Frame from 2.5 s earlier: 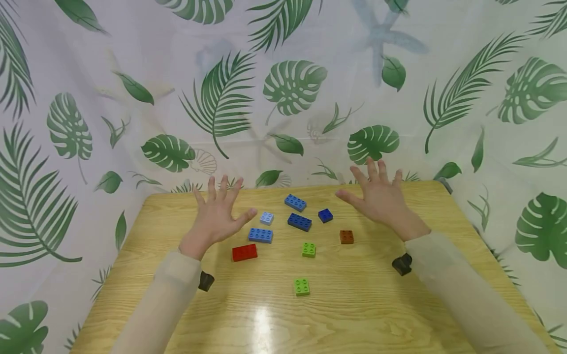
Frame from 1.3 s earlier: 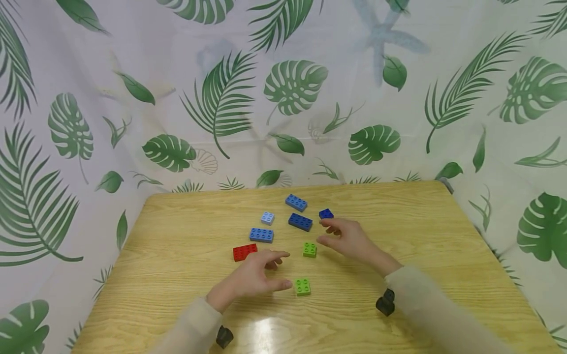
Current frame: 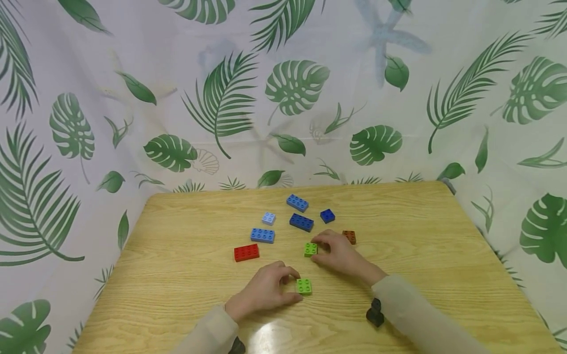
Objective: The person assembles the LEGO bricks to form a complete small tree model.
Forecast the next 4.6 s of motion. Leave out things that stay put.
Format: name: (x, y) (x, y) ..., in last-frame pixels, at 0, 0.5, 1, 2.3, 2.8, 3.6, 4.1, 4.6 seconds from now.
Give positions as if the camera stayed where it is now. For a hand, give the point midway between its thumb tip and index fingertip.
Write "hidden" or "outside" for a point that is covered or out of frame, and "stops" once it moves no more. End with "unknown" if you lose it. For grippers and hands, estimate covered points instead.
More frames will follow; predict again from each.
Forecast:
lime green square brick: (311, 250) (311, 250) (309, 257) (305, 282) stops
right hand: (317, 243) (317, 245) (315, 250) (313, 276) (312, 277) (311, 277) (327, 253) (355, 231)

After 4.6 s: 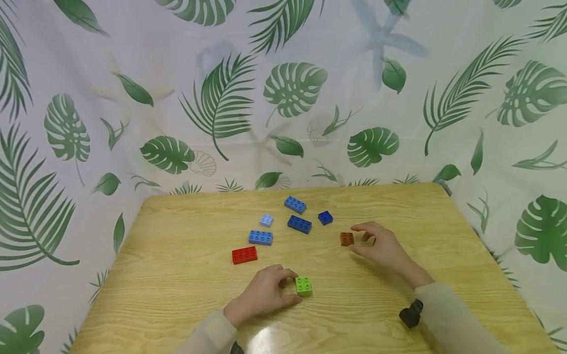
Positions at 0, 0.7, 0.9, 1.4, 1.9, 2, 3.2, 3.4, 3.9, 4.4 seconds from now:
brown square brick: (346, 239) (347, 239) (347, 239) (347, 239) (343, 242) (341, 243) (307, 274) (305, 276) (303, 278) (303, 280)
right hand: (353, 233) (352, 233) (351, 233) (351, 234) (347, 238) (345, 239) (314, 269) (313, 271) (310, 273) (311, 276)

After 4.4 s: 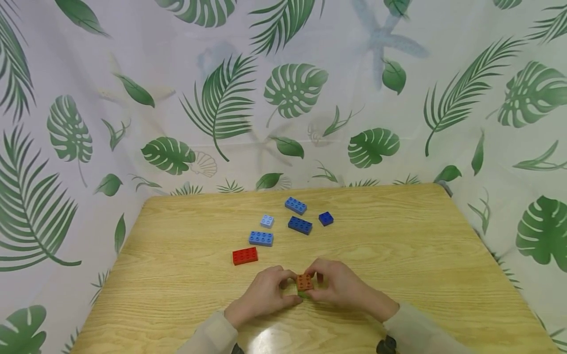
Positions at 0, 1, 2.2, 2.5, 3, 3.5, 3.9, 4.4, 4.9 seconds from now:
red rectangular brick: (245, 256) (245, 256) (245, 256) (245, 255) (244, 255) (258, 256) (273, 265) (282, 273) (286, 276)
left hand: (308, 281) (308, 281) (263, 247) (263, 248) (263, 249) (275, 251) (289, 260) (297, 267) (302, 269)

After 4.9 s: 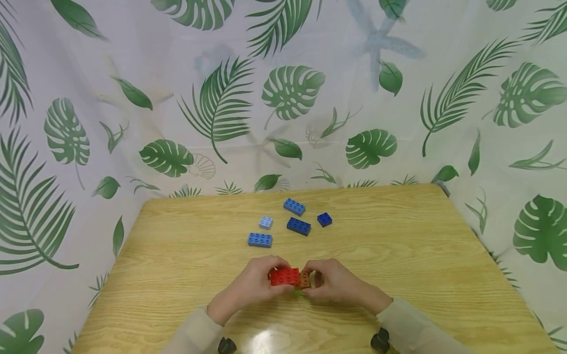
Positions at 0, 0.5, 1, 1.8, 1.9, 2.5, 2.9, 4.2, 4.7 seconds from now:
right hand: (310, 278) (309, 278) (309, 278) (308, 277) (308, 277) (307, 277) (315, 242) (303, 222) (307, 221)

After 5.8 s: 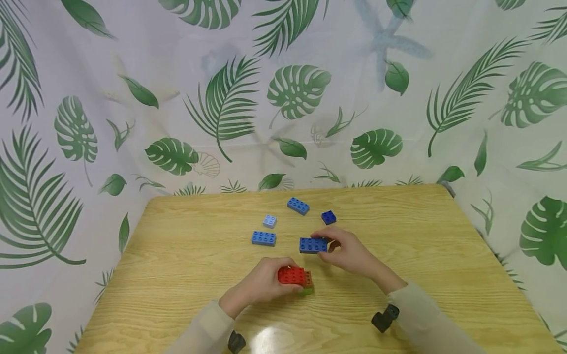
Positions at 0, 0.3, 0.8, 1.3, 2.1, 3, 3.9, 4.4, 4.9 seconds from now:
dark blue rectangular brick: (314, 245) (318, 255) (321, 268) stops
left hand: (309, 272) (309, 272) (309, 273) (309, 273) (309, 273) (311, 271) (273, 230) (276, 234) (275, 238)
right hand: (321, 239) (325, 248) (327, 260) (324, 266) (319, 267) stops

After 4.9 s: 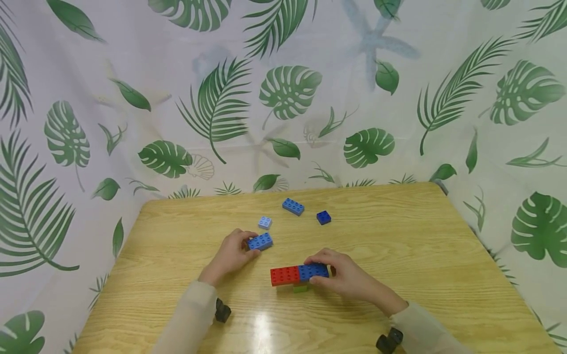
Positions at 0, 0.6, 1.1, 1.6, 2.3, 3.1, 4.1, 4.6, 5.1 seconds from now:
light blue rectangular brick: (260, 242) (266, 247) (273, 250) (284, 263) (292, 270) stops
left hand: (270, 239) (275, 243) (282, 248) (291, 259) (298, 265) stops

